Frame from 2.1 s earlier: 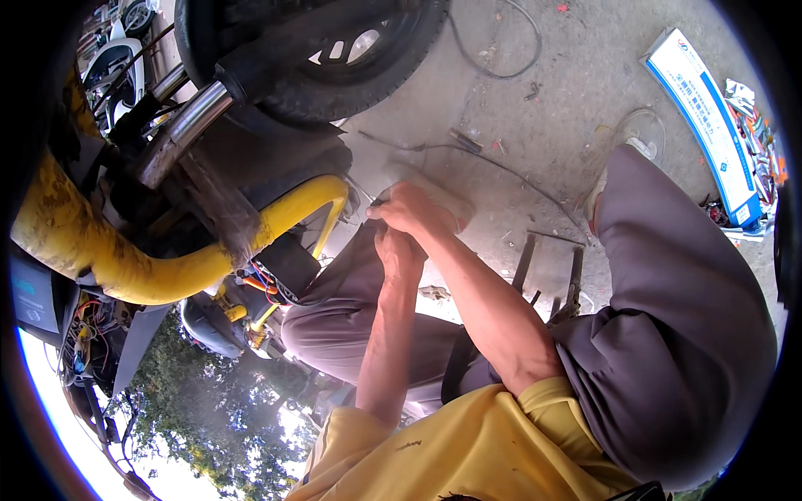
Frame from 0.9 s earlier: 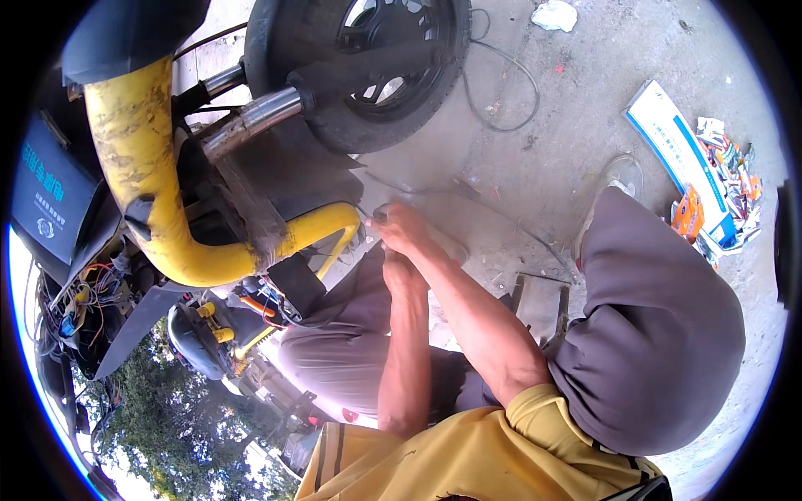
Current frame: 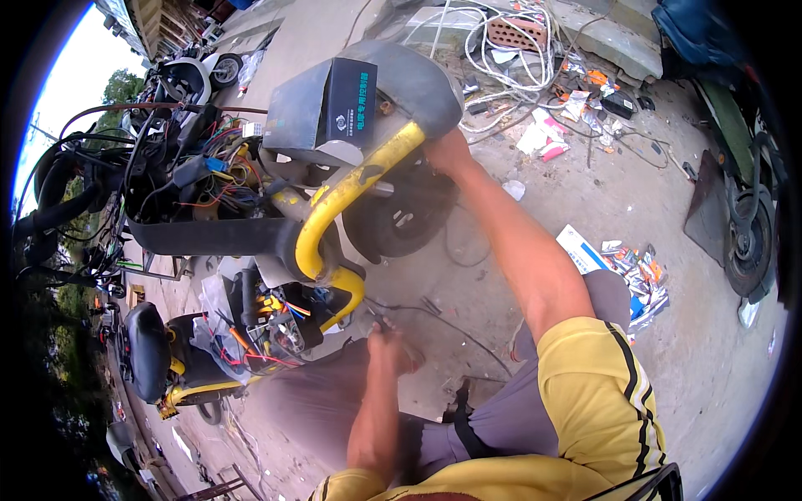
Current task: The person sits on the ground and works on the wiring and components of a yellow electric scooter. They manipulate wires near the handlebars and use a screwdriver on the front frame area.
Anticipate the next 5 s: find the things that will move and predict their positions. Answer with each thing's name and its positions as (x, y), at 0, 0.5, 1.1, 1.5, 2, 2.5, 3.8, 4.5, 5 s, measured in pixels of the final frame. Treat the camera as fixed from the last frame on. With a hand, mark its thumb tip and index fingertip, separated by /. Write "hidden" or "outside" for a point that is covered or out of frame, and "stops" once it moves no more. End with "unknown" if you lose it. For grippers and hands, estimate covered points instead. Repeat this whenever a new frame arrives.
dark-handled screwdriver: (381, 322) (382, 328) (379, 329) (377, 332) (369, 330) (353, 324) (356, 336) (358, 345) (357, 349)
scooter front wheel with fork: (407, 203) (401, 205) (405, 197) (413, 193) (424, 197) stops
left hand: (373, 324)/(383, 320) (374, 328)/(379, 327) (371, 327)/(378, 324) (370, 330)/(381, 326) (362, 334)/(373, 330) (355, 340)/(367, 328) (367, 336)/(383, 330) (378, 342)/(395, 338) (372, 346)/(388, 342)
right hand: (418, 130)/(421, 112) (407, 123)/(405, 103) (426, 136)/(442, 123) (436, 142)/(451, 131) (410, 273)/(410, 276) (353, 325)/(354, 329) (346, 319)/(342, 319) (340, 311)/(342, 316) (339, 314)/(337, 319)

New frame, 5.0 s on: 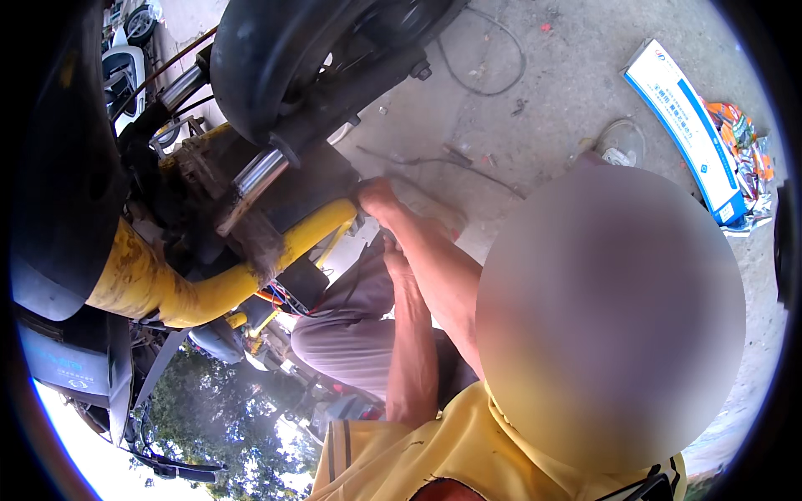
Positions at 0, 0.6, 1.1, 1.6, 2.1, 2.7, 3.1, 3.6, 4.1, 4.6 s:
dark-handled screwdriver: (385, 230) (386, 232) (383, 226) (383, 229) (385, 225) (382, 225) (380, 223) (380, 226) (446, 214) (374, 215)
left hand: (396, 229)/(414, 218) (393, 230)/(411, 218) (392, 227)/(410, 215) (392, 229)/(409, 216) (395, 228)/(412, 216) (393, 232)/(409, 219) (395, 232)/(410, 218) (400, 236)/(416, 222) (445, 220)/(446, 217) (393, 222)/(396, 221)
right hand: (354, 190)/(356, 194) (354, 191)/(357, 198) (353, 192)/(349, 196) (355, 195)/(350, 197) (363, 192)/(361, 197) (354, 194)/(352, 196) (353, 191)/(352, 196) (357, 197)/(355, 194) (433, 135)/(435, 136) (359, 173)/(354, 179)

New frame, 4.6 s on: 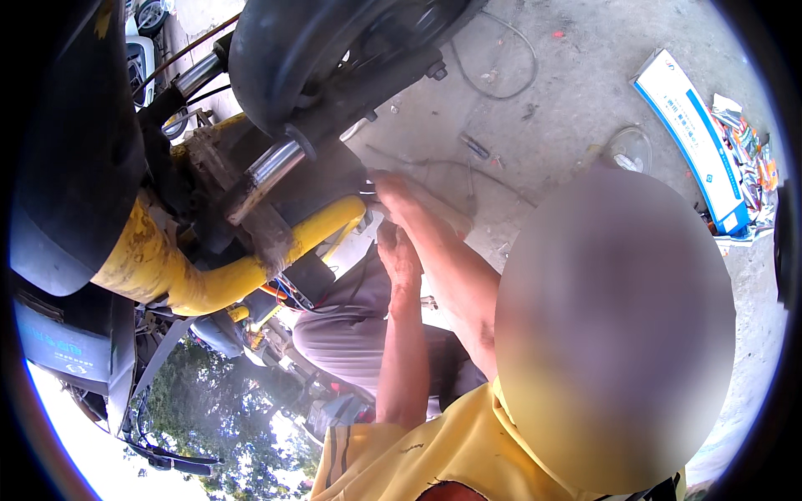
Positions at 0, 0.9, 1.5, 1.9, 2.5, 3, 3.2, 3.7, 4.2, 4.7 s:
dark-handled screwdriver: (382, 213) (471, 188) (410, 197) (404, 193) (369, 192) (410, 209) (412, 216) (448, 118) (445, 128) (414, 184)
left hand: (401, 221)/(403, 221) (340, 231)/(328, 207) (334, 220)/(326, 206) (330, 221)/(327, 211) (333, 219)/(330, 210) (351, 286)/(348, 283) (306, 392)/(303, 386) (460, 300)/(461, 292) (420, 329)/(418, 325) (423, 358)/(419, 355)
right hand: (369, 170)/(363, 176) (464, 214)/(466, 201) (416, 211)/(413, 195) (410, 202)/(403, 186) (360, 207)/(360, 205) (407, 211)/(415, 213) (408, 214)/(419, 224) (441, 126)/(451, 132) (437, 144)/(435, 150) (433, 197)/(434, 198)

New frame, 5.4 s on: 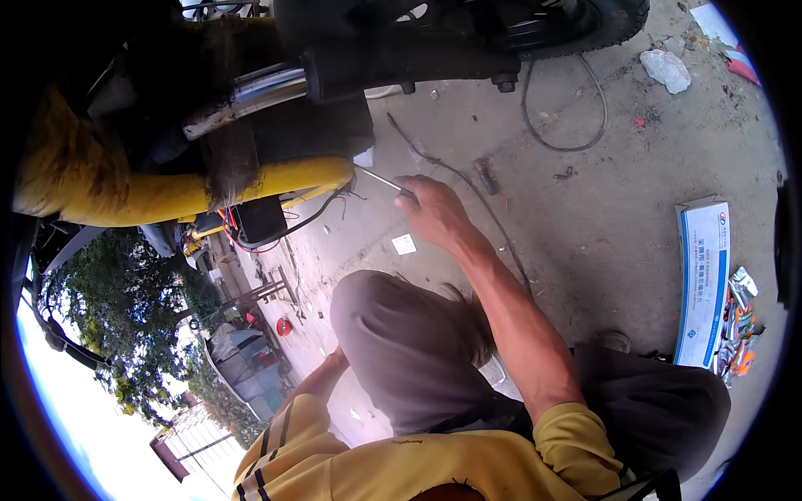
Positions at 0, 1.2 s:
left hand: (358, 328)/(355, 322) (397, 189)/(359, 160)

